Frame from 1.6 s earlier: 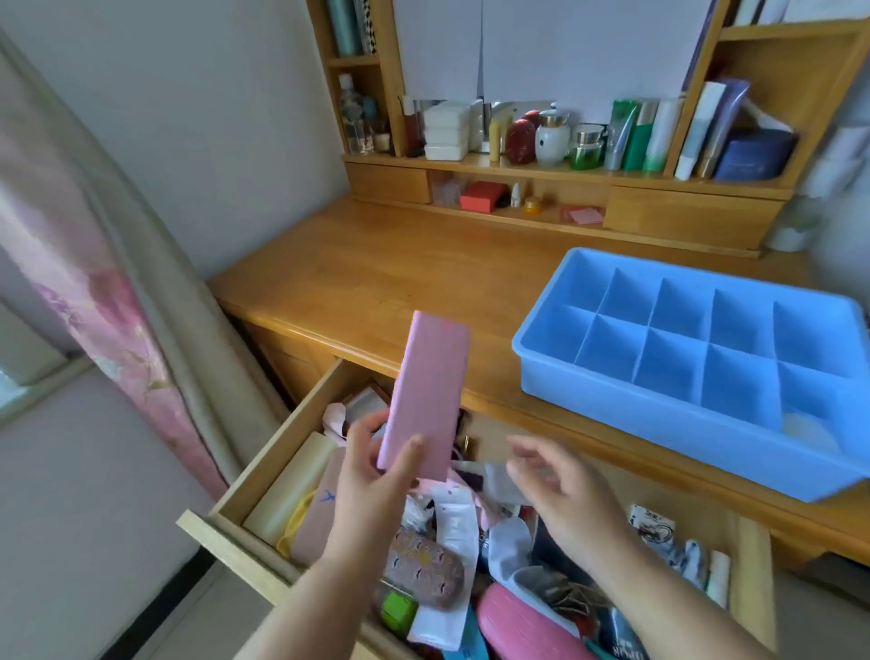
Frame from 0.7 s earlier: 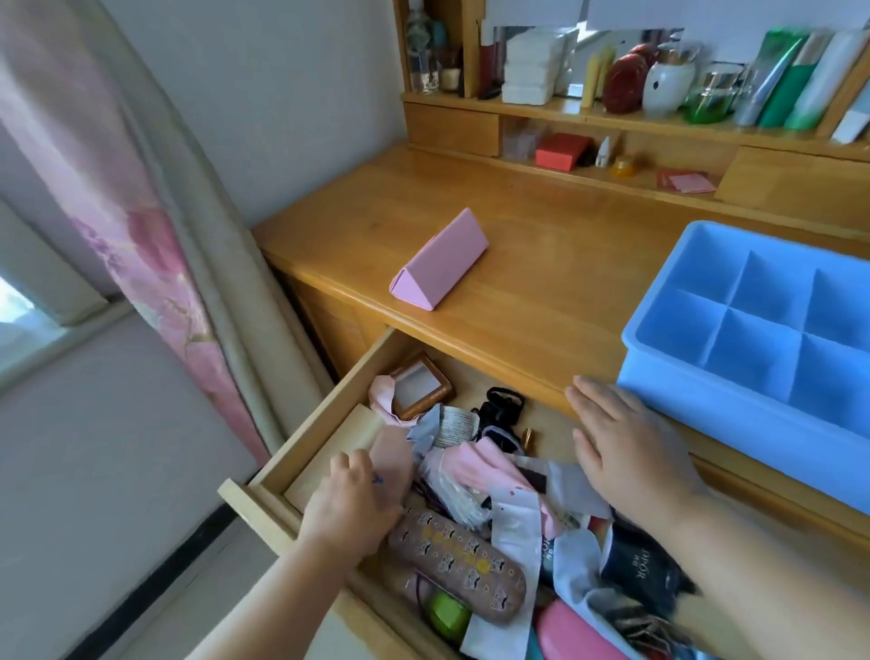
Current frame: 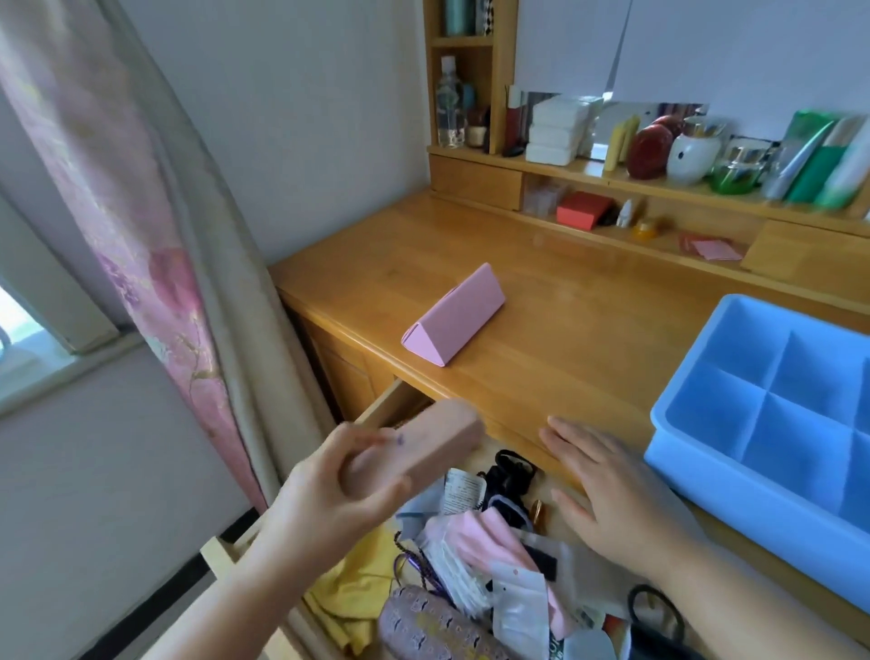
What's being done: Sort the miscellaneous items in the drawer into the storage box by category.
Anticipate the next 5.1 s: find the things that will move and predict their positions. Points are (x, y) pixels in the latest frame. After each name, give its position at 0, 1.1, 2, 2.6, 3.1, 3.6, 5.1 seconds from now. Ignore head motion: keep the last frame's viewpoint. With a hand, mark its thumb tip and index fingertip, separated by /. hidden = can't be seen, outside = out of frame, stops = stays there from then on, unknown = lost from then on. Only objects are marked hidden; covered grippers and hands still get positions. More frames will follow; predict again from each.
tan glasses case with deer logo: (412, 449) (480, 348) stops
brown patterned glasses case: (438, 634) (462, 657) (502, 457) (485, 310) (535, 359) stops
white packet with black strap: (521, 612) (521, 612) (561, 452) (552, 449) (552, 461) (550, 460) (543, 464)
cream slim glasses case: (341, 517) (341, 517) (341, 517) (352, 500) (361, 488) (356, 508) (482, 294)
left hand: (407, 487)/(393, 439) outside/(444, 595) (479, 469)/(490, 432) (486, 325)/(452, 300) (360, 498)/(347, 467) (328, 544)/(335, 490) (467, 302)/(456, 286)
right hand: (549, 482)/(536, 420) (549, 473)/(538, 425) (544, 504)/(551, 400) (556, 450)/(577, 480) (551, 464)/(546, 460) (553, 463)/(544, 452) (549, 471)/(542, 451)

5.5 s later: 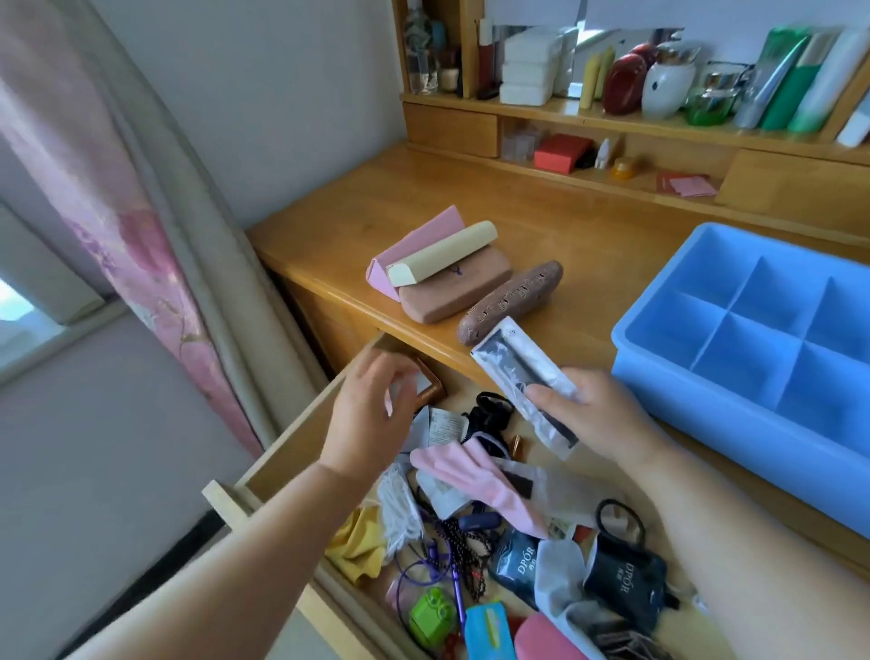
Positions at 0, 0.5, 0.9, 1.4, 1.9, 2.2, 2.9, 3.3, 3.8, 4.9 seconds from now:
white packet with black strap: (527, 384) (543, 372) (538, 375) (530, 375) (567, 536) outside outside outside outside outside
brown box with window lid: (421, 385) (421, 385) (421, 385) (411, 396) (430, 459) (568, 498) (726, 495) (743, 495) (791, 522) (791, 645)
left hand: (405, 379)/(414, 373) (418, 478)/(411, 453) (420, 429)/(412, 385) (421, 429)/(400, 360) (448, 502)/(428, 402) (573, 529)/(541, 420) (720, 548)/(663, 386) (741, 552)/(669, 386) (764, 563)/(720, 403) outside/(717, 485)
right hand: (523, 388)/(541, 406) (539, 368)/(538, 375) (540, 373)/(534, 381) (527, 379)/(530, 391) (559, 514)/(558, 524) outside outside outside outside (799, 613)/(666, 487)

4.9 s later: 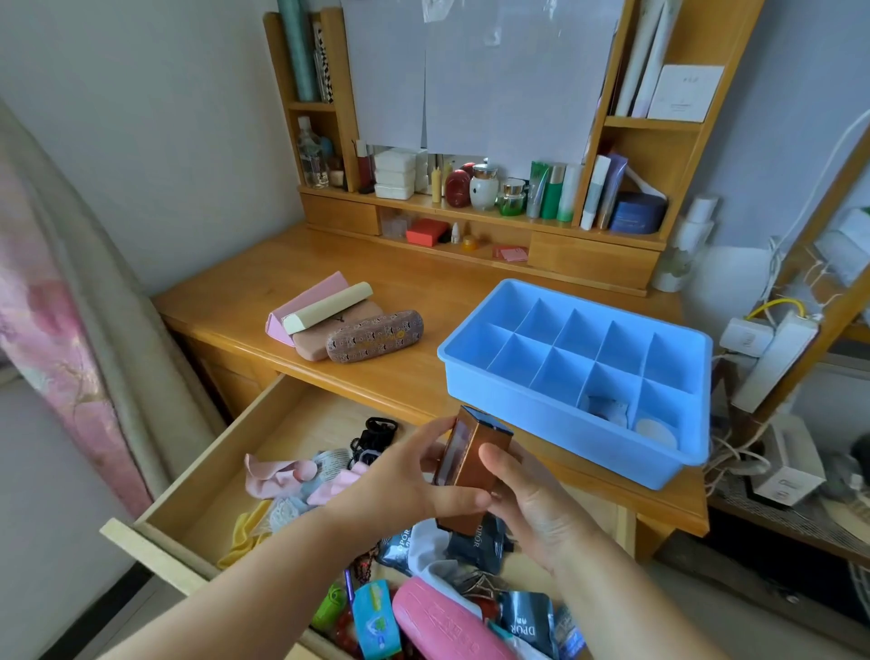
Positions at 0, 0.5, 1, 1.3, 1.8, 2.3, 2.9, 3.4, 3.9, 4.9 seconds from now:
brown box with window lid: (470, 467) (463, 444) (461, 470) (434, 427) (388, 362) (418, 341) stops
pink cleaning cloth: (337, 483) (337, 483) (337, 483) (337, 483) (337, 483) (337, 483) (337, 483) (374, 480) (383, 448) (384, 484)
light blue cleaning cloth: (434, 554) (434, 554) (434, 554) (434, 554) (434, 554) (434, 554) (434, 554) (445, 560) (408, 515) (409, 540)
pale pink cleaning cloth: (279, 476) (279, 476) (279, 476) (279, 476) (279, 476) (279, 476) (279, 476) (279, 476) (253, 464) (415, 507)
grey-blue cleaning cloth: (296, 504) (296, 504) (296, 504) (296, 504) (296, 504) (296, 504) (296, 504) (296, 504) (296, 504) (307, 486)
left hand: (495, 501)/(475, 420) (482, 487)/(454, 400) (420, 433)/(441, 401) (377, 433)/(379, 400) (359, 397)/(353, 376) (388, 361)/(376, 352) (352, 502)/(362, 485) (364, 476)/(366, 483) (298, 454)/(312, 441) (300, 497)/(297, 489)
right hand: (475, 451)/(454, 430) (470, 455)/(463, 412) (467, 465)/(468, 446) (464, 427)/(469, 434) (414, 403)/(417, 399) (510, 391)/(518, 392) (492, 406)/(493, 386) (461, 561)/(453, 570) (408, 467)/(405, 478) (419, 487)/(420, 488)

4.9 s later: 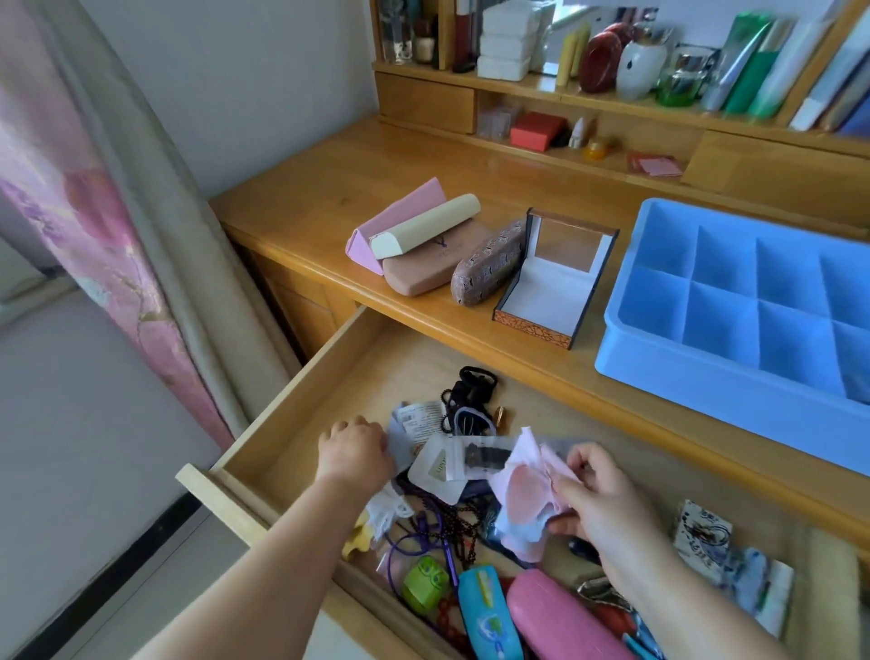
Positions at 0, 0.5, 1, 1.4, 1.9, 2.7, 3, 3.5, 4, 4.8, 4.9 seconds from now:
pink cleaning cloth: (522, 479) (489, 527) (529, 541) (536, 430) (679, 529) (790, 557) (782, 565) (710, 655) hidden hidden hidden
grey-blue cleaning cloth: (397, 444) (509, 456) (549, 508) (584, 475) (741, 584) outside (857, 649) hidden hidden hidden hidden
yellow cleaning cloth: (359, 535) (359, 535) (354, 479) (654, 522) (788, 605) outside outside outside outside (677, 606) (628, 568)
crumpled blue cloth: (746, 577) (746, 577) (746, 577) (746, 577) (746, 577) (746, 577) (746, 577) (746, 577) (772, 581) hidden hidden
bright pink oval glasses case: (564, 619) (564, 619) (564, 619) (564, 619) (564, 619) (644, 585) outside stops
left hand: (386, 453)/(381, 441) (506, 483)/(512, 489) (349, 455)/(356, 449) (612, 530)/(633, 513) (457, 516)/(461, 485) (600, 561)/(590, 471) outside (520, 514)/(507, 464) (688, 569)/(702, 557) (663, 592)/(660, 533) (632, 609)/(634, 495)
right hand: (548, 474)/(553, 477) (505, 454)/(488, 458) (555, 492)/(567, 489) (584, 451)/(563, 437) (732, 558)/(722, 505) outside (857, 602)/(862, 576) outside (739, 656)/(735, 604) (625, 555)/(616, 520) (596, 518)/(585, 495)

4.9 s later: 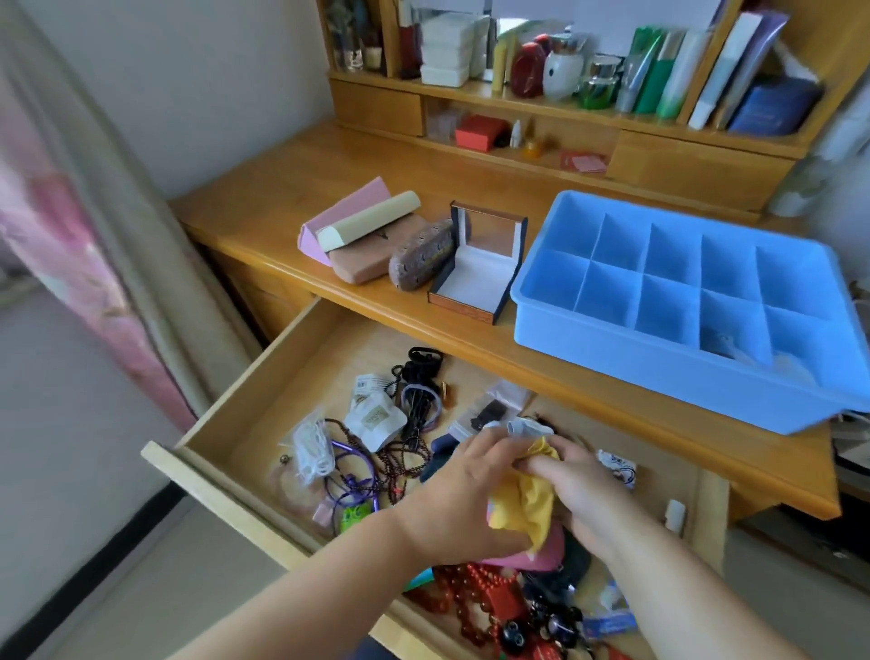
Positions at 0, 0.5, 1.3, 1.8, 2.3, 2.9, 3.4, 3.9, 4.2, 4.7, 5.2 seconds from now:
pink cleaning cloth: hidden (409, 341) (369, 191) stops
yellow cleaning cloth: (525, 497) (385, 273) (409, 221) stops
bright pink oval glasses case: (527, 551) (527, 551) (490, 538) (489, 486) (294, 158) (312, 200) (305, 213) stops
metal watch band: (520, 527) (520, 527) (520, 527) (520, 527) (520, 527) (520, 527) (520, 527) (521, 514) (567, 464) (751, 401) (736, 329)
left hand: (530, 532)/(537, 440) (375, 300)/(393, 248) (441, 451)/(453, 439) (441, 516)/(462, 442) (298, 189)/(264, 172) (288, 209)/(281, 198) (426, 454)/(437, 443) (499, 490)/(495, 485) (522, 448)/(531, 458) (688, 370)/(712, 362) (629, 310)/(611, 312)
right hand: (509, 463)/(500, 445) (451, 381)/(447, 375) (513, 584)/(517, 499) (517, 526)/(517, 443) (490, 374)/(496, 372) (490, 378)/(490, 365) (531, 516)/(513, 467) (576, 561)/(557, 532) (553, 488)/(560, 450) (690, 393)/(676, 405) (749, 324)/(749, 325)

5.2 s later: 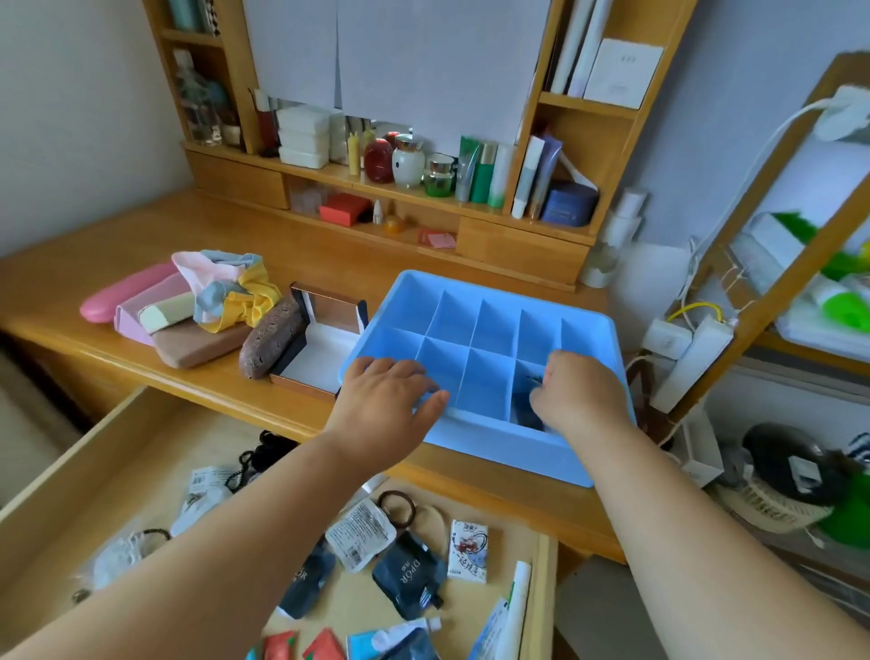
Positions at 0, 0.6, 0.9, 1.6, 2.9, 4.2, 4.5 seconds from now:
clear bag with dark strap: (326, 499) (326, 499) (326, 499) (317, 558) (542, 408) (527, 403) (527, 403)
left hand: (442, 389)/(438, 387) (301, 572)/(321, 552) (293, 551)/(304, 510) (291, 562)/(306, 567) (540, 376)/(547, 378) (315, 571)/(341, 566) (296, 593)/(315, 564)
right hand: (550, 390)/(549, 391) (417, 571)/(408, 551) (354, 650)/(359, 600) (342, 571)/(340, 506) (562, 405)/(559, 382) (455, 519)/(445, 502) (392, 652)/(390, 580)

